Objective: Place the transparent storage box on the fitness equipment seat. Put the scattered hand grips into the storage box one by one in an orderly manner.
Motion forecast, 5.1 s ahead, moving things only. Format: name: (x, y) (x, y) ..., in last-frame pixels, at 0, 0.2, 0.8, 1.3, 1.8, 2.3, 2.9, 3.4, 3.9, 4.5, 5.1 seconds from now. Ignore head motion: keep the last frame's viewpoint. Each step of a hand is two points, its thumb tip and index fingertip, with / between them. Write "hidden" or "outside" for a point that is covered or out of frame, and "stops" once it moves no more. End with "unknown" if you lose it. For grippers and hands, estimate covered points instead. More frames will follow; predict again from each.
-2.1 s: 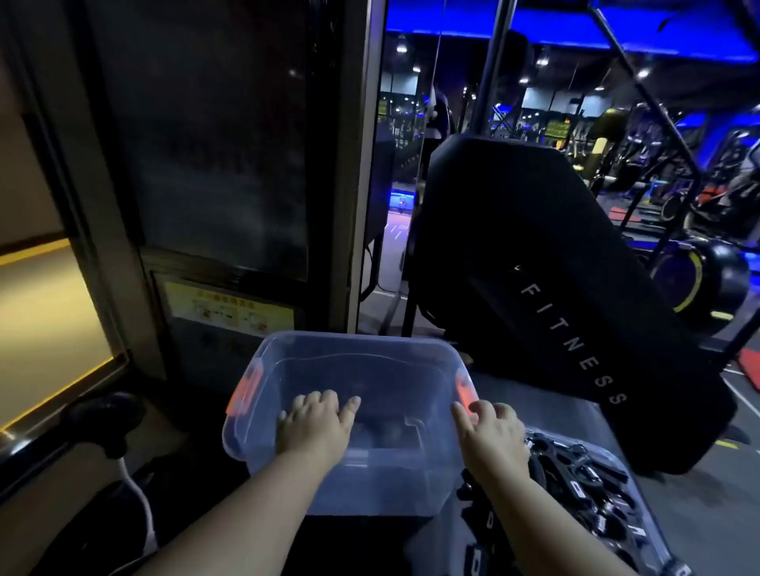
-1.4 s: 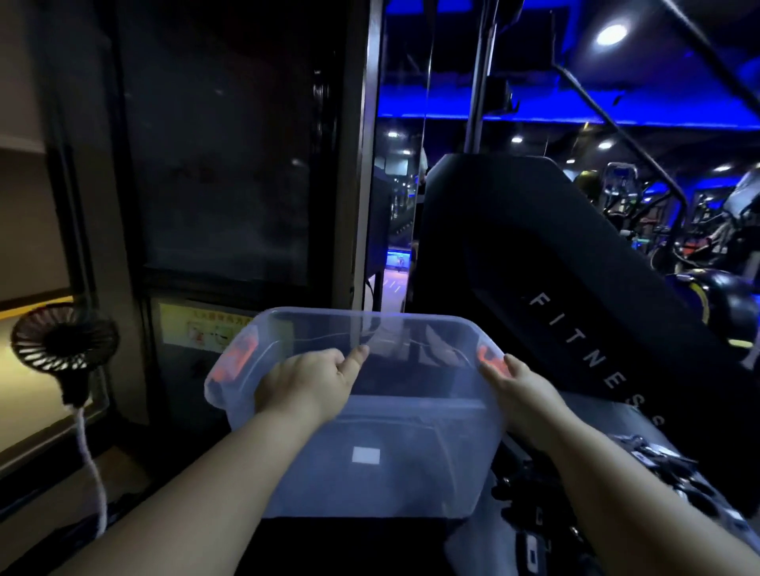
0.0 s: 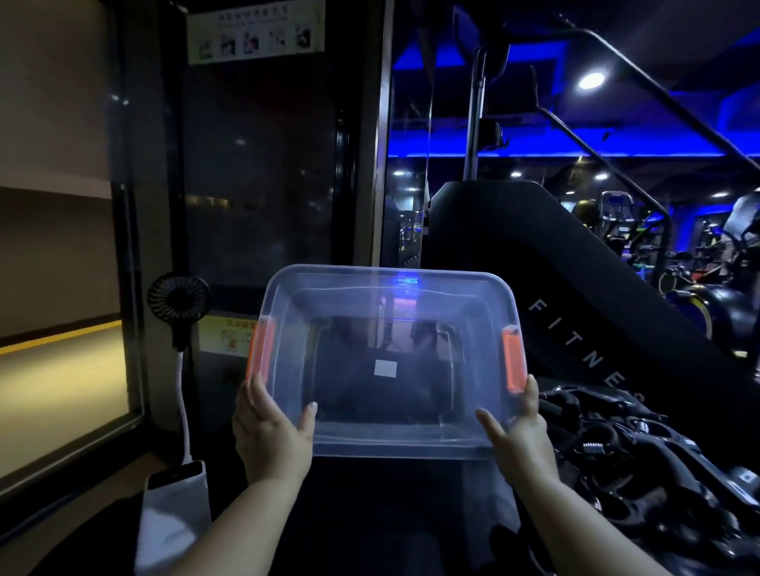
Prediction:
black spring hand grip: (544, 510) (544, 510) (544, 510) (544, 510) (544, 510) (544, 510) (544, 510) (544, 510) (551, 515) (486, 490) (474, 485)
left hand: (314, 414)/(259, 382) (308, 407)/(247, 384) (329, 425)/(295, 443) (334, 421)/(297, 432) (355, 425)/(350, 435) (350, 435)/(347, 442) (350, 427)/(343, 442) (343, 428)/(318, 460) (344, 435)/(335, 447) (342, 435)/(329, 450) (343, 435)/(330, 452)
right hand: (479, 411)/(533, 377) (474, 406)/(525, 373) (468, 403)/(524, 375) (468, 403)/(521, 375) (468, 404)/(522, 377) (468, 414)/(520, 379) (481, 424)/(506, 405) (500, 474)/(525, 434) (507, 480)/(534, 441) (458, 471)/(488, 410) (464, 504)/(487, 415)

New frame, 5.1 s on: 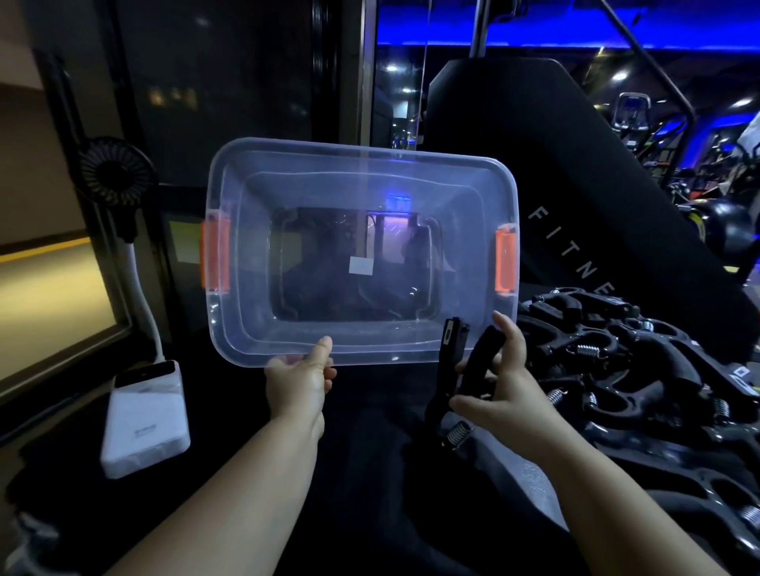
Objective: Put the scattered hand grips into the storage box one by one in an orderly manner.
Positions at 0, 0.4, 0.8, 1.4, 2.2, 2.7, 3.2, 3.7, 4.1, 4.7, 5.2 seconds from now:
black spring hand grip: (463, 382) (455, 380) (452, 332) (427, 291) (433, 285) (433, 288) (437, 285) stops
left hand: (326, 334)/(312, 350) (324, 335)/(309, 350) (323, 336)/(307, 349) (321, 341)/(315, 353) (317, 341)/(301, 343) (316, 341)/(298, 342) (318, 340)/(299, 340) (317, 343)/(295, 343) (315, 342)/(293, 344) (314, 336)/(294, 349) (316, 335)/(304, 342)
right hand: (455, 398)/(487, 309) (451, 407)/(511, 309) (447, 360)/(502, 277) (430, 306)/(452, 242) (447, 296)/(454, 243) (423, 303)/(428, 261) (427, 300)/(424, 278) (427, 300)/(425, 275) (420, 305)/(424, 274) (416, 328)/(418, 313) (546, 343)/(547, 341)

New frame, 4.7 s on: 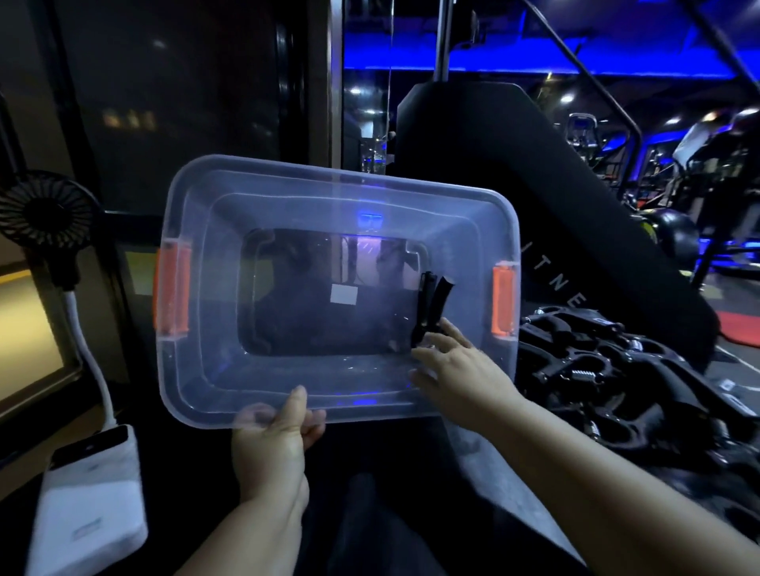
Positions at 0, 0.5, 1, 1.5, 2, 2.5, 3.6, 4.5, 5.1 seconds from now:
black spring hand grip: hidden (694, 406) (694, 406) (703, 406) (667, 335) (536, 379) (534, 432) (421, 312) (407, 319)
left hand: (296, 385)/(275, 404) (298, 384)/(285, 392) (301, 383)/(296, 402) (301, 381)/(294, 400) (298, 382)/(286, 400) (297, 381)/(296, 401) (302, 384)/(292, 399) (297, 385)/(279, 399) (300, 384)/(300, 405)
right hand: (409, 366)/(409, 348) (548, 377)/(548, 373) (634, 386)/(663, 367) (661, 390)/(687, 379) (651, 352)/(635, 334) (531, 392)/(516, 393) (527, 409)/(525, 341) (424, 283)/(421, 261) (415, 308)/(406, 290)

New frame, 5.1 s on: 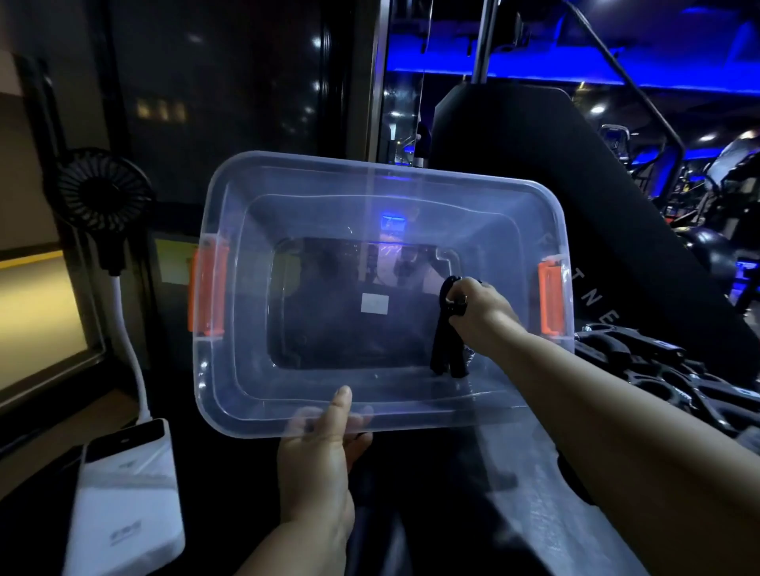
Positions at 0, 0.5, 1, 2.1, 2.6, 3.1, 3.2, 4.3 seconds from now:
right hand: (459, 316)/(449, 296) (463, 306)/(459, 289) (460, 305)/(458, 293) (438, 310)/(451, 273) (618, 358)/(622, 352) (607, 411)/(643, 376) (604, 412)/(644, 379) (560, 393)/(616, 385)

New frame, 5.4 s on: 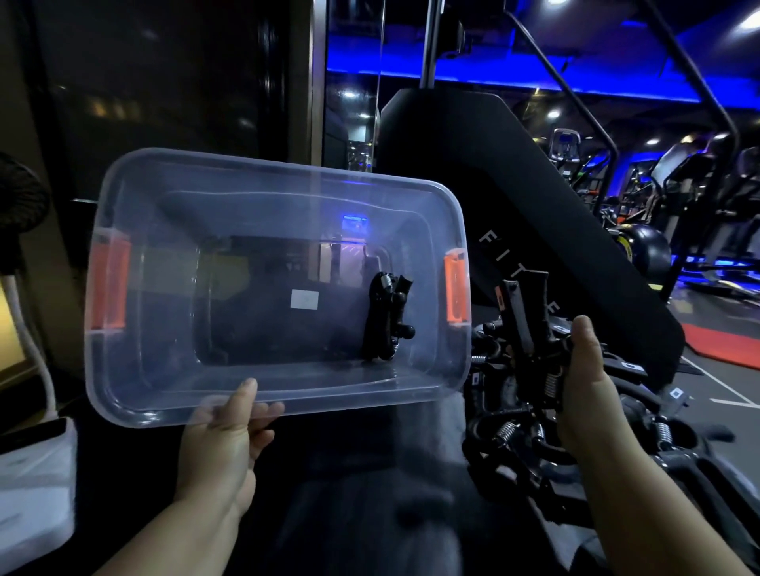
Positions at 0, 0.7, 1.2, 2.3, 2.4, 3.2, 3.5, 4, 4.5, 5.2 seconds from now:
black spring hand grip: (532, 338) (423, 331) (386, 325) (377, 317) (375, 318) (369, 318) stops
left hand: (252, 377)/(248, 393) (251, 377)/(246, 392) (247, 378)/(240, 397) (253, 378)/(251, 402) (254, 378)/(251, 401) (254, 379)/(252, 403) (253, 379)/(254, 401) (255, 380)/(254, 396) (256, 380)/(252, 400) (254, 377)/(273, 403)
right hand: (576, 313)/(509, 328) (416, 349)/(424, 347) (372, 337)/(374, 342) (365, 323)/(383, 325) (366, 325)/(387, 320) (356, 348)/(358, 286) (357, 359)/(362, 290) (349, 355)/(348, 290) (347, 352)/(351, 289) (420, 318)/(427, 307)

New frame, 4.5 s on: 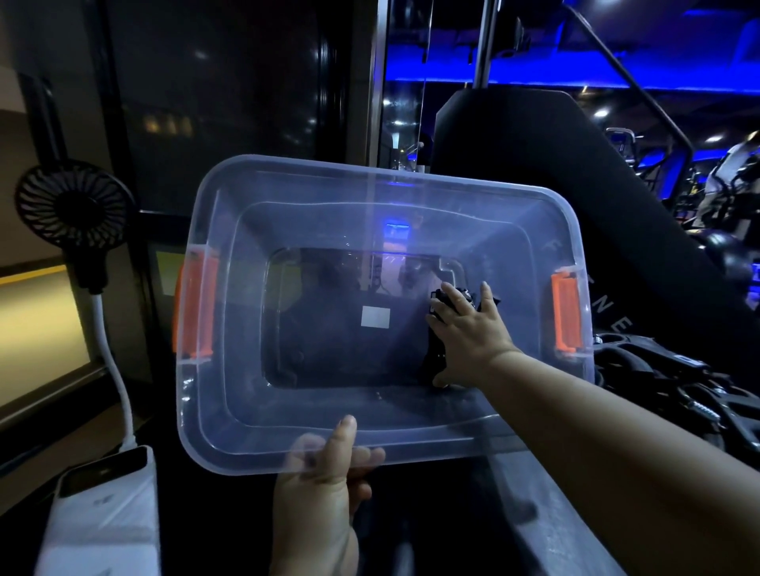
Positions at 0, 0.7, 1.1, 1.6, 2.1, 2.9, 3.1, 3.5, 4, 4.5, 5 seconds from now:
clear plastic storage box with orange latches: (380, 316) (374, 312) (375, 309) (377, 308) (379, 309) (381, 309) (380, 309) (380, 308) (378, 305) (377, 304) (371, 303)
black spring hand grip: hidden hidden (620, 462) (620, 462) (621, 465) (605, 512) (605, 518) (623, 517) (586, 521) (554, 488) (510, 343)
left hand: (348, 416)/(343, 439) (347, 413)/(369, 446) (359, 407)/(388, 444) (360, 410)/(389, 447) (361, 412)/(388, 448) (361, 411)/(388, 448) (360, 411)/(387, 447) (361, 411)/(388, 447) (362, 409)/(389, 446) (361, 408)/(390, 447) (367, 413)/(393, 443)
right hand: (426, 378)/(428, 306) (543, 351)/(543, 336) (645, 399)/(635, 409) (601, 486)/(616, 422) (596, 519)/(601, 446) (623, 568)/(572, 451) outside/(573, 488) (632, 551)/(588, 496) (553, 435)/(568, 468) (571, 497)/(559, 444) (513, 334)/(524, 259)

